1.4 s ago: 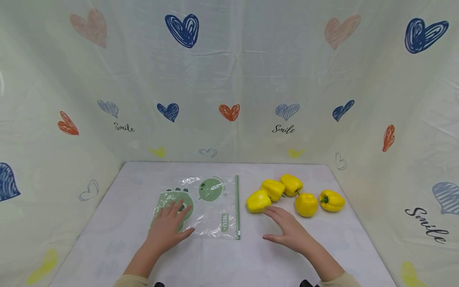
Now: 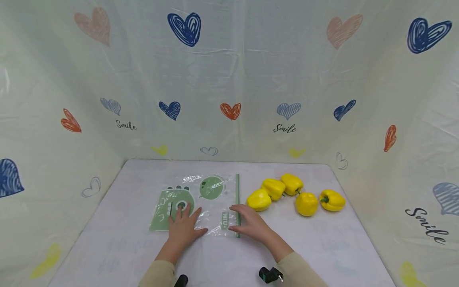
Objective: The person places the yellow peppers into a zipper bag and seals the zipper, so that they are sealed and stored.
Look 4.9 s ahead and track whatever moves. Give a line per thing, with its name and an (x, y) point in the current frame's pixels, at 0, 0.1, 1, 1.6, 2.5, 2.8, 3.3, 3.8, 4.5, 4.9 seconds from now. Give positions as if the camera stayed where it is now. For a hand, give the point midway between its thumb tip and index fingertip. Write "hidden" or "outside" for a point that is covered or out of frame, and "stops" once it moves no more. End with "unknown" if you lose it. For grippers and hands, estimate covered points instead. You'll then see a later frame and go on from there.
clear zipper bag with green dinosaur print: (198, 206) (198, 206) (198, 215) (197, 216) (195, 209) (196, 208) stops
left hand: (200, 221) (200, 221) (193, 230) (185, 233) (184, 223) (183, 221) (188, 224) (197, 231) (202, 242) (197, 242)
right hand: (227, 220) (226, 219) (218, 213) (212, 215) stops

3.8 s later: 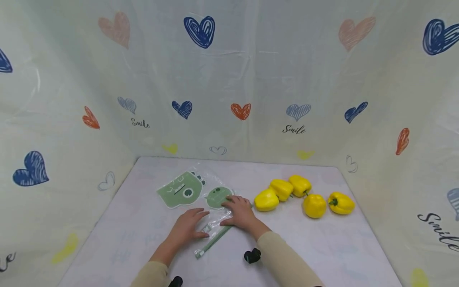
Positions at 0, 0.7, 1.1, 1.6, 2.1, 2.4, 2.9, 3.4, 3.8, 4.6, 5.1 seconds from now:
clear zipper bag with green dinosaur print: (206, 204) (206, 202) (206, 202) (205, 201) (204, 201) (204, 200) (205, 200) (206, 199) (206, 197) (209, 195) (210, 195)
left hand: (205, 227) (210, 238) (205, 238) (201, 230) (198, 224) (197, 220) (200, 215) (206, 217) (207, 217) (208, 211) (209, 209)
right hand: (218, 216) (218, 214) (220, 215) (217, 219) (217, 218) (218, 214) (217, 204) (217, 198) (217, 196) (220, 193) (243, 192)

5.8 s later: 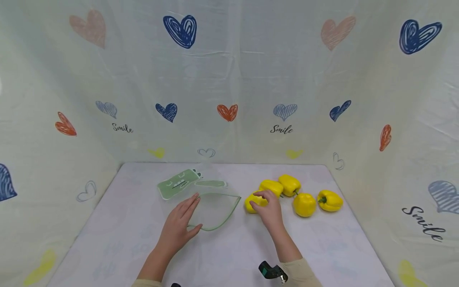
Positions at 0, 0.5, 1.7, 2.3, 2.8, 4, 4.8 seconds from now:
yellow bell pepper: (255, 203) (256, 202) (257, 202) (255, 206) (254, 211) (239, 219) (225, 222)
right hand: (250, 200) (254, 203) (255, 205) (254, 208) (253, 214) (239, 224) (224, 223)

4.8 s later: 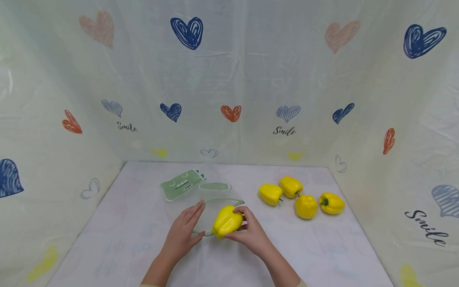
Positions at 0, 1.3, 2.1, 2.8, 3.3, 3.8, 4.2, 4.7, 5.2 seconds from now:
clear zipper bag with green dinosaur print: (202, 201) (206, 201) (207, 200) (207, 200) (207, 200) (211, 200) stops
yellow bell pepper: (227, 222) (217, 214) (216, 204) (215, 202) (216, 201) (217, 201) (220, 203) stops
left hand: (201, 222) (207, 226) (207, 225) (208, 224) (209, 224) (211, 222) stops
right hand: (226, 223) (213, 210) (212, 203) (213, 197) unknown

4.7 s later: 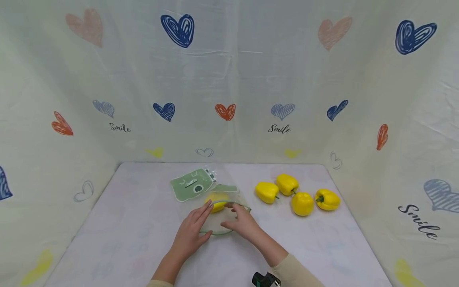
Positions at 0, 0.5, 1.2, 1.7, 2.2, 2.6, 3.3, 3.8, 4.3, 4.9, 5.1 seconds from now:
yellow bell pepper: (267, 192) (267, 192) (267, 192) (267, 192) (267, 192) (266, 192) (266, 193) (267, 193) (268, 199) (266, 209) (265, 215)
right hand: (220, 216) (233, 219) (257, 213) (267, 206) (269, 198) (268, 195) (266, 193) (267, 194) (269, 200) (267, 210) (266, 216)

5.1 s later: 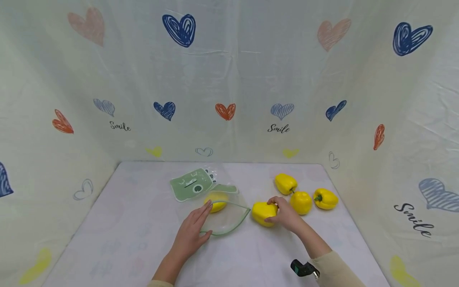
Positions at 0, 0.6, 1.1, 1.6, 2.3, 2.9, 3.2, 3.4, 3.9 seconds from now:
yellow bell pepper: (264, 214) (261, 225) (253, 228) (238, 231) (225, 229) (217, 224) (217, 222) (215, 221) (211, 215)
left hand: (208, 222) (208, 220) (206, 220) stops
right hand: (265, 214) (262, 224) (254, 228) (239, 229) (226, 222) (218, 220) (216, 218) (214, 218) (209, 216)

